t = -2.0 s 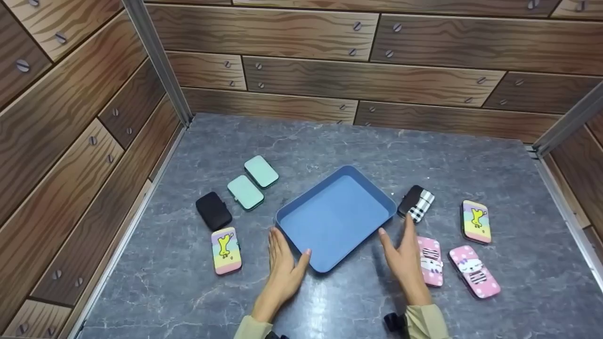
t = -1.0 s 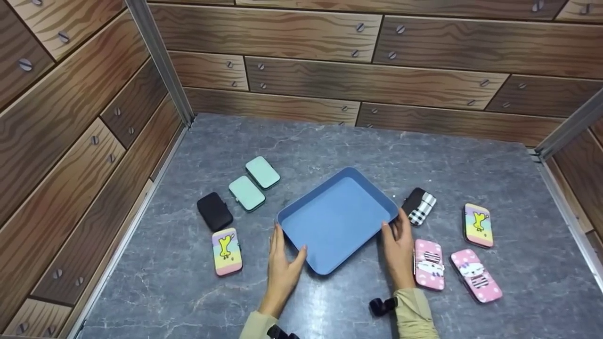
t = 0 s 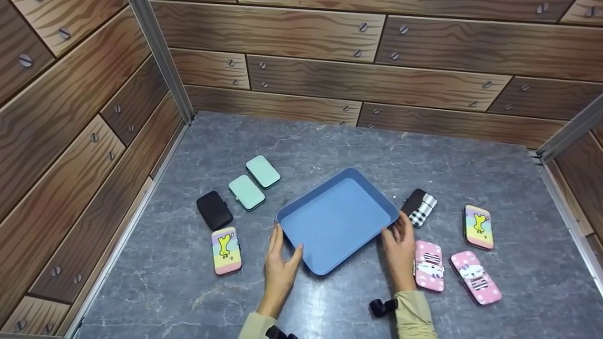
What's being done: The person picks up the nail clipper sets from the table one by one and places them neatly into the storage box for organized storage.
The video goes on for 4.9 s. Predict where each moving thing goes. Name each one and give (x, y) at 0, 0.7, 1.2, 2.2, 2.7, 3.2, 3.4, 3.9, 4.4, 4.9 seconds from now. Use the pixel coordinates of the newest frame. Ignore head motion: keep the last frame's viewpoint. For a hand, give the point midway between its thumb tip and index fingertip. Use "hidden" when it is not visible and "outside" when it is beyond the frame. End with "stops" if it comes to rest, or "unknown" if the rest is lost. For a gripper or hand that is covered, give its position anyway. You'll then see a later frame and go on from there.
blue plastic tray: (337, 221) (338, 224) (340, 226) (341, 232) stops
left hand: (300, 237) (297, 236) (295, 233) (293, 221) (293, 218) (293, 220) stops
right hand: (398, 222) (398, 227) (399, 238) (396, 262) (394, 269) (393, 270) (392, 269) (394, 267) (398, 255) (397, 232)

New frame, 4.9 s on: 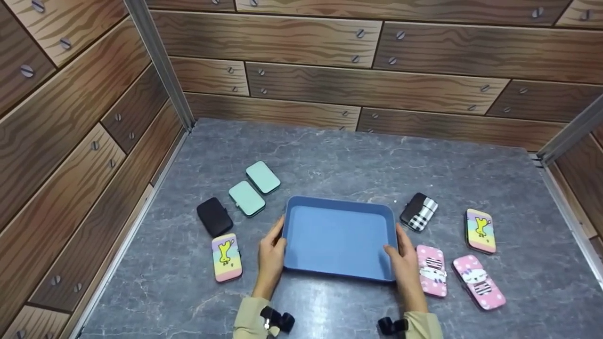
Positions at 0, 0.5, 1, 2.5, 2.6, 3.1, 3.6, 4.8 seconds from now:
left hand: (293, 229) (293, 229) (293, 231) (255, 250) (254, 251) (253, 256) (245, 258) (239, 257)

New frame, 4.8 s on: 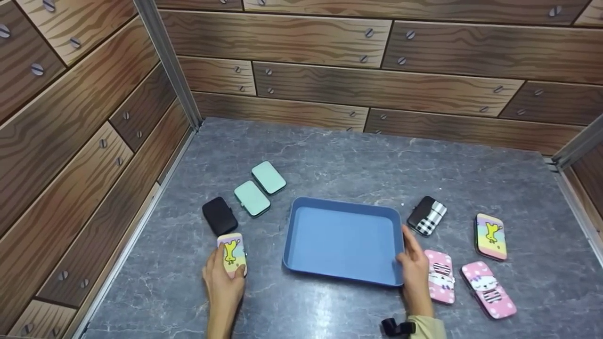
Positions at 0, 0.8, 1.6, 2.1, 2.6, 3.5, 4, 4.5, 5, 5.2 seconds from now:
rainbow giraffe nail clipper case: (232, 255) (235, 253) (235, 252) (243, 247) (259, 242) (287, 237) (302, 236) (315, 235) (332, 235) (337, 234)
left hand: (244, 258) (241, 256) (238, 255) (246, 249) (261, 245) (289, 239) (304, 239) (317, 238) (333, 238) (338, 238)

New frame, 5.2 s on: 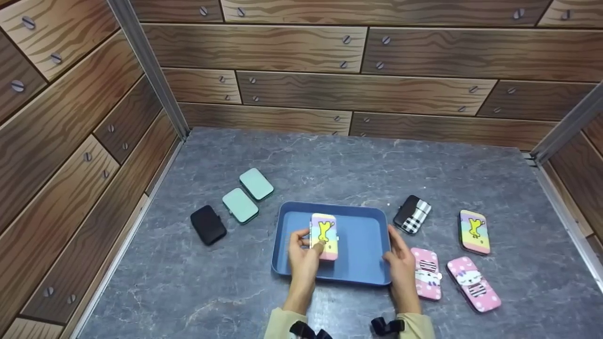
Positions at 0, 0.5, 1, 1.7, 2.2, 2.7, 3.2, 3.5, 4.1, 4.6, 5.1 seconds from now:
rainbow giraffe nail clipper case: (324, 236) (336, 236) (348, 237) (363, 240) (369, 243) stops
left hand: (325, 240) (338, 240) (349, 240) (362, 240) (367, 243) (370, 245) (373, 245) (371, 243) (370, 245) stops

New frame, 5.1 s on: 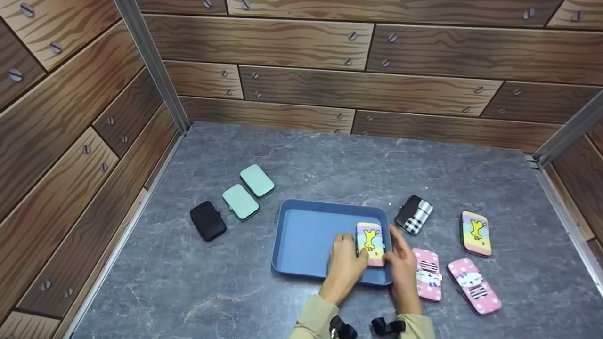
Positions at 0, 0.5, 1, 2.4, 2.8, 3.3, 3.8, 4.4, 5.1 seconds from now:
left hand: (367, 246) (331, 226) (312, 226) (277, 224) (270, 226) (258, 230) (243, 232) (236, 234) (221, 234)

